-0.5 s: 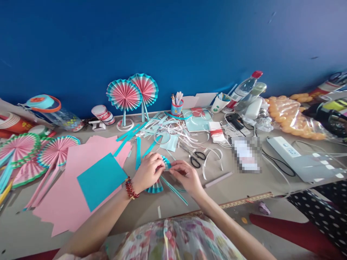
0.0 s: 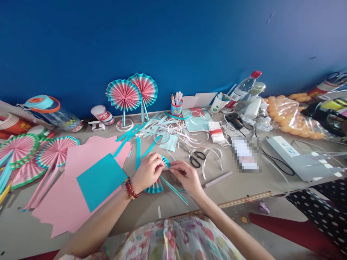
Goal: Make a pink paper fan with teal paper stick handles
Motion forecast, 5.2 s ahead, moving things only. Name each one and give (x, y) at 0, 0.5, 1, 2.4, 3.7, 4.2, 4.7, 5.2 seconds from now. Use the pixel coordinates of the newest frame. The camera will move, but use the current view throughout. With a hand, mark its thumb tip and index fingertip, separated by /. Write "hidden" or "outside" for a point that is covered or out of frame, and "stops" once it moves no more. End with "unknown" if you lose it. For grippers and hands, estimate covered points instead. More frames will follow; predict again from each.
white double-sided tape strip: hidden hidden hidden (163, 137) (165, 141) (169, 138) stops
left hand: (163, 165)/(164, 169) (163, 166)/(164, 170) (165, 168)/(165, 172) (142, 147)/(138, 158) (154, 140)/(157, 139) (167, 161)/(169, 160) (165, 159)/(170, 160) (164, 158)/(167, 161)
right hand: (173, 169)/(170, 170) (173, 169)/(169, 171) (175, 170)/(171, 172) (170, 142)/(167, 145) (172, 159)/(176, 144) (173, 154)/(178, 149) (174, 154)/(177, 149) (176, 154)/(178, 155)

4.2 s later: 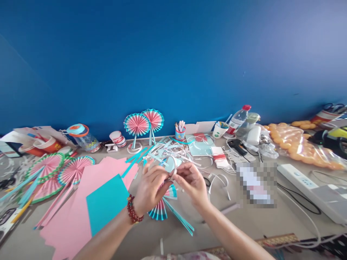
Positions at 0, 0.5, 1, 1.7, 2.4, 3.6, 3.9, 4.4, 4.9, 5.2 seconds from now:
pink pleated paper fan with teal handles: (161, 199) (161, 199) (161, 199) (161, 199) (161, 199) (165, 195) (166, 194) stops
white double-sided tape strip: (172, 161) (172, 162) (171, 162) (170, 166) (153, 157) (159, 164) stops
left hand: (170, 183)/(171, 182) (168, 180)/(172, 181) (167, 179)/(170, 182) (166, 175)/(169, 177) (152, 163)/(154, 156) (167, 193)/(170, 196) (168, 197)/(170, 199) (171, 202)/(170, 206) (167, 210)/(169, 208) (165, 212)/(168, 209)
right hand: (174, 175)/(179, 171) (175, 176)/(179, 171) (177, 176)/(179, 177) (177, 176)/(177, 179) (186, 196)/(182, 188) (189, 216)/(184, 193) (189, 213)/(185, 191) (188, 214)/(180, 193) (185, 213)/(175, 195) (181, 216)/(175, 195)

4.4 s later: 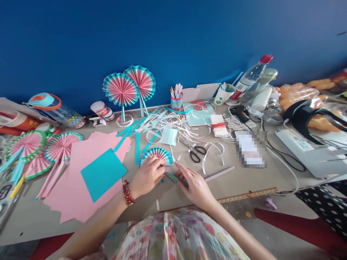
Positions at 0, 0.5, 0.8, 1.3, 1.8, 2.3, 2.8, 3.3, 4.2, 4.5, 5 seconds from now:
pink pleated paper fan with teal handles: (159, 163) (159, 164) (158, 164) (155, 165) (141, 168) (133, 171) (140, 178) (144, 176) stops
left hand: (165, 172)/(165, 174) (161, 178)/(164, 176) (159, 180)/(163, 177) (159, 183)/(160, 179) (139, 180)/(140, 181) (127, 172)/(130, 173) (140, 169)/(140, 176) (139, 174)/(141, 181) (140, 176)/(143, 182) stops
right hand: (182, 180)/(175, 163) (179, 179)/(169, 166) (175, 182)/(169, 166) (171, 184)/(164, 167) (156, 184)/(149, 171) (184, 181)/(177, 178) (155, 172)/(156, 172) (148, 175)/(153, 179) stops

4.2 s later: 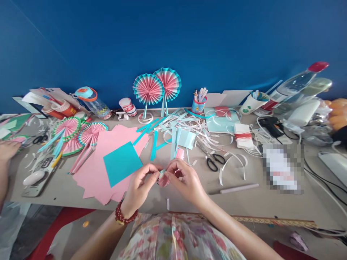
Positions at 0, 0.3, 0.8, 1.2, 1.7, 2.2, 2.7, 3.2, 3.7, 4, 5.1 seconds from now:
pink pleated paper fan with teal handles: (167, 172) (167, 172) (168, 172) (170, 169) (169, 167) (172, 168) (172, 166) (171, 163) (171, 162) (172, 163) (177, 181)
left hand: (158, 172)/(159, 178) (158, 172)/(159, 177) (158, 173)/(159, 178) (162, 176)/(157, 177) (159, 174)/(156, 171) (160, 174)/(159, 169) (158, 170)/(161, 173) (160, 173)/(162, 179) (162, 172)/(163, 179) (163, 173)/(165, 178) (171, 161)/(172, 168)
right hand: (168, 172)/(170, 176) (168, 172)/(170, 175) (168, 172)/(170, 177) (167, 173)/(168, 175) (164, 173)/(167, 166) (167, 173)/(165, 173) (168, 174)/(166, 173) (167, 174)/(166, 177) (169, 176)/(167, 177) (171, 175)/(171, 181) (186, 178)/(182, 170)

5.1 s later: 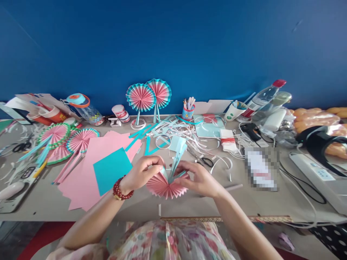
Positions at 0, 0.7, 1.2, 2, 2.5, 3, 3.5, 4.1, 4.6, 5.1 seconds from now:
pink pleated paper fan with teal handles: (168, 183) (169, 178) (170, 178) (171, 177) (171, 178) (171, 176) (170, 178) (168, 177) (168, 175) (167, 173)
left hand: (162, 164)/(162, 172) (168, 170)/(166, 165) (169, 171)/(169, 166) (170, 174)/(171, 171) (173, 176)/(173, 173) (173, 178)/(175, 173) (168, 167)/(168, 172) (163, 160)/(166, 165) (158, 158)/(143, 142) (163, 174)/(165, 166)
right hand: (175, 180)/(173, 174) (179, 171)/(177, 168) (177, 172)/(175, 172) (176, 175)/(173, 173) (175, 176)/(174, 173) (175, 176)/(175, 173) (177, 173)/(175, 172) (175, 183)/(173, 171) (176, 179)/(177, 171) (175, 178)/(174, 175)

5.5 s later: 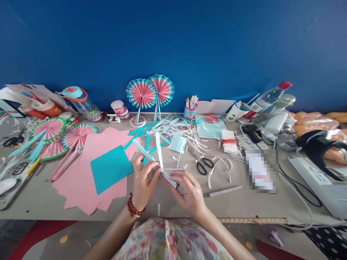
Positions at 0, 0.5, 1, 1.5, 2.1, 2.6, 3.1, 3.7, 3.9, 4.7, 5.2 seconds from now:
pink pleated paper fan with teal handles: (166, 176) (162, 171) (163, 169) (162, 169) (165, 167) (165, 166) (165, 166) (166, 166) (167, 166) (171, 176) (166, 176)
left hand: (158, 168)/(159, 164) (163, 178)/(163, 184) (162, 175)/(162, 178) (161, 180)/(164, 183) (161, 181)/(162, 187) (159, 183)/(162, 187) (160, 183)/(163, 187) (161, 183)/(164, 187) (162, 184)/(164, 189) (154, 179)/(154, 185) (153, 155)/(156, 161)
right hand: (174, 184)/(170, 180) (170, 179)/(165, 175) (169, 184)/(164, 177) (169, 182)/(165, 181) (170, 183)/(164, 181) (170, 183)/(162, 181) (171, 185)/(165, 184) (171, 184)/(167, 186) (171, 184)/(168, 189) (184, 174)/(188, 144) (177, 162)/(178, 159)

